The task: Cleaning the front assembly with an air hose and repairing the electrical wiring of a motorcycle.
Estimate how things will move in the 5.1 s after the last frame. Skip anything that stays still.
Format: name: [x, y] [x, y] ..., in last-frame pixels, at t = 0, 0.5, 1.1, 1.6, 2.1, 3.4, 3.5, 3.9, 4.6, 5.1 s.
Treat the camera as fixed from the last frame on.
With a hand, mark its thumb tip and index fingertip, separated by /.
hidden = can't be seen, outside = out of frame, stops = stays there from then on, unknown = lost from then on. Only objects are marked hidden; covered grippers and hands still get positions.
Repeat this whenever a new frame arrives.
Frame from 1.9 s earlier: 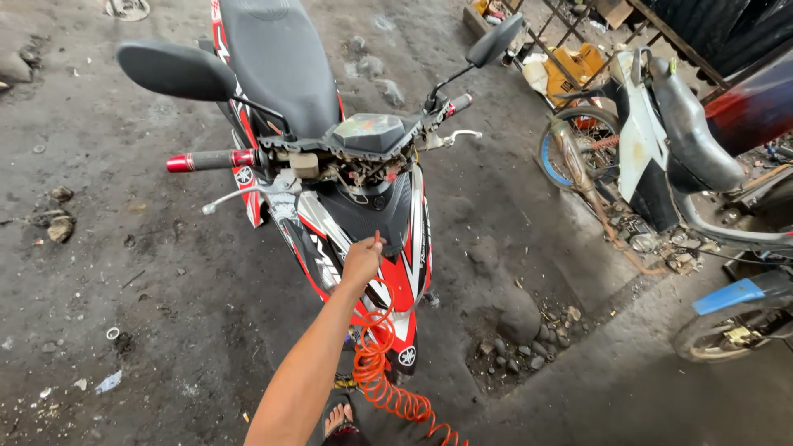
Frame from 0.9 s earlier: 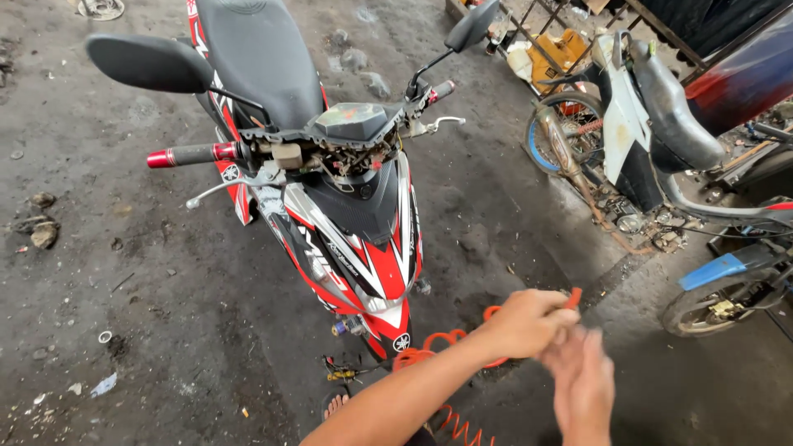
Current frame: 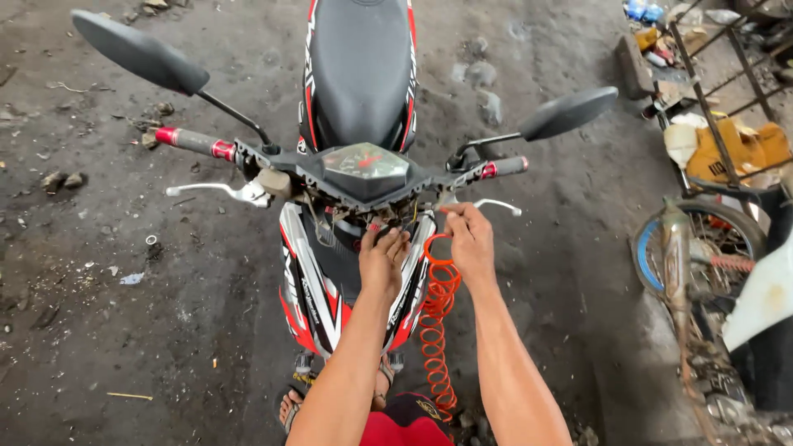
orange coiled air hose: [437, 316] [441, 316] [445, 305] [428, 325] [412, 329] [450, 330] [451, 331] [458, 328] [467, 315] [460, 304]
left hand: [393, 230]/[388, 225] [378, 228]/[397, 229] [390, 221]/[379, 219] [384, 234]/[370, 215] [369, 222]/[365, 219] [387, 238]/[376, 234] [391, 239]/[373, 220] [378, 226]/[359, 215] [393, 234]/[390, 227] [393, 239]/[390, 231]
right hand: [451, 215]/[440, 211] [420, 228]/[414, 221] [425, 212]/[420, 206] [403, 238]/[399, 231] [396, 239]/[393, 233] [421, 230]/[417, 223] [419, 233]/[416, 225] [443, 237]/[440, 231] [426, 234]/[423, 225] [412, 238]/[407, 234]

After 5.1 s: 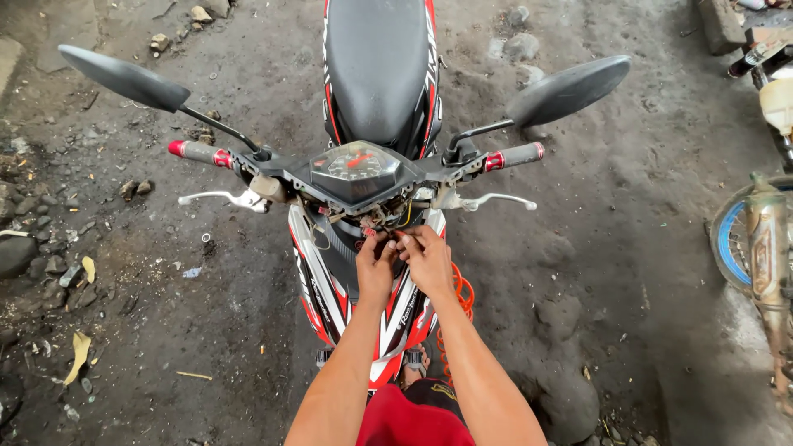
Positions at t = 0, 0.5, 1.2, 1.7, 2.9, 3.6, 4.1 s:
orange coiled air hose: [458, 310] [456, 305] [440, 336] [432, 337] [427, 341] stops

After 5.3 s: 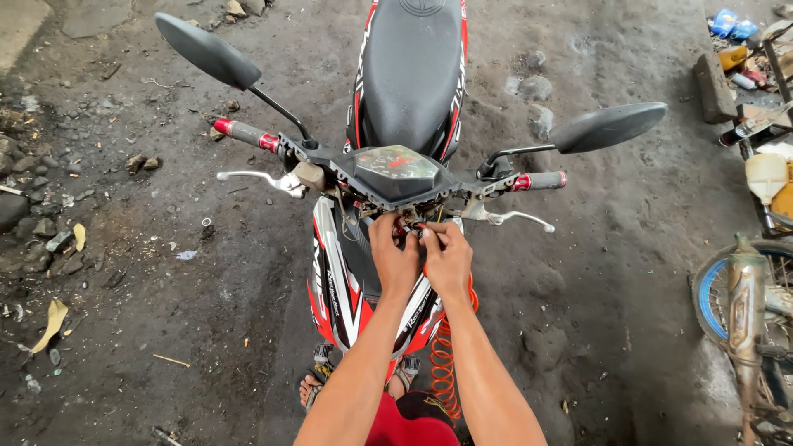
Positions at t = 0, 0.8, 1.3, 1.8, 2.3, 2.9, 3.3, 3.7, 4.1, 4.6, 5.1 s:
orange coiled air hose: [442, 342] [442, 343] [449, 338] [453, 336] [437, 337] [435, 345] [429, 346] [426, 345] [423, 343] stops
left hand: [409, 233]/[394, 215] [409, 216]/[410, 221] [410, 227]/[406, 223] [420, 245]/[414, 234] [410, 279]/[408, 269] [382, 216]/[392, 219] [398, 230]/[395, 223] [394, 238]/[394, 221] [394, 239]/[392, 222] [397, 238]/[396, 224] [400, 228]/[406, 238]
right hand: [428, 232]/[427, 226] [430, 222]/[430, 215] [450, 218]/[448, 211] [447, 217]/[448, 212] [443, 221]/[447, 217] [419, 238]/[419, 233] [403, 237]/[405, 234] [398, 244]/[398, 240] stops

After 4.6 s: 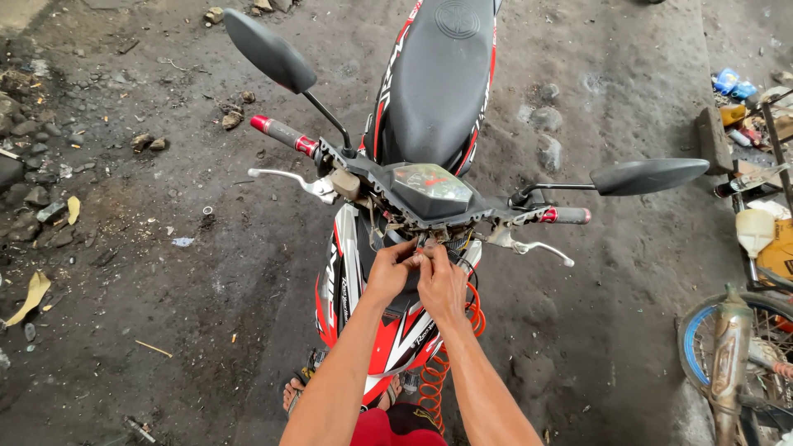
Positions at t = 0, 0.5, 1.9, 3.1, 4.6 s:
orange coiled air hose: [437, 363] [438, 361] [437, 359] [424, 433] outside
left hand: [421, 254]/[420, 240] [421, 244]/[425, 254] [418, 245]/[426, 252] outside outside
right hand: [423, 257]/[423, 256] [421, 256]/[422, 257] [420, 255]/[423, 256] [479, 443]/[485, 425] outside

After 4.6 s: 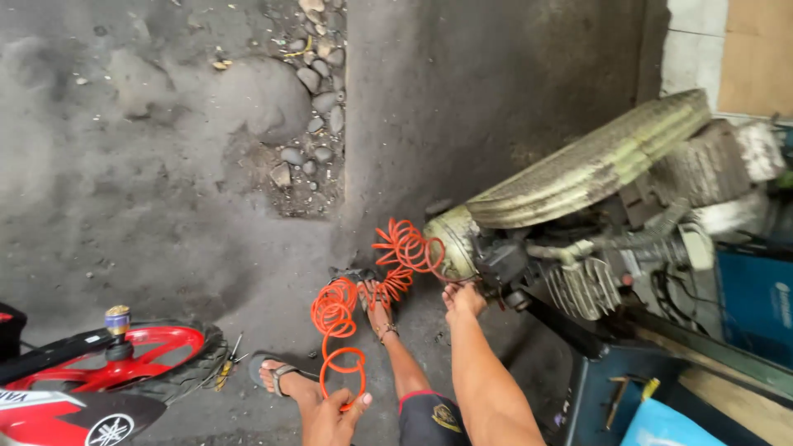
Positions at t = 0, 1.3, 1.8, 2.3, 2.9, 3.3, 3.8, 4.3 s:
orange coiled air hose: [362, 291] [325, 262] stops
small black switch with wires: hidden hidden hidden [214, 395] outside outside outside outside

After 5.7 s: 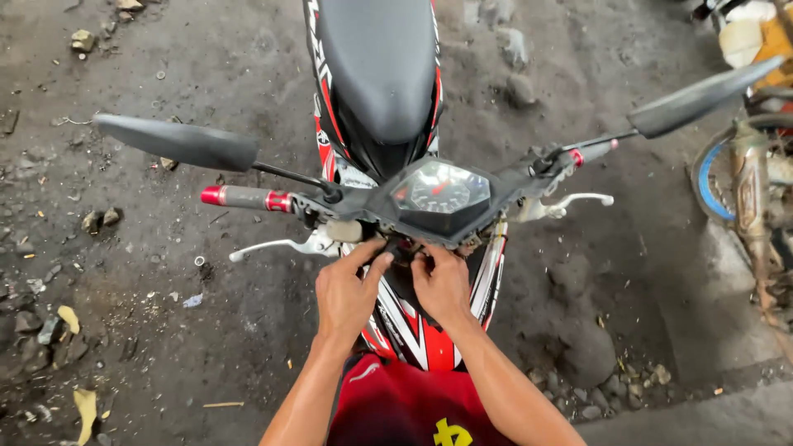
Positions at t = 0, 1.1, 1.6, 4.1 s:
left hand: [389, 257]/[384, 245] [406, 253]/[403, 247] [401, 254]/[398, 250] [359, 225]/[369, 218]
right hand: [419, 257]/[413, 244] [419, 257]/[410, 241] [420, 259]/[411, 244] outside

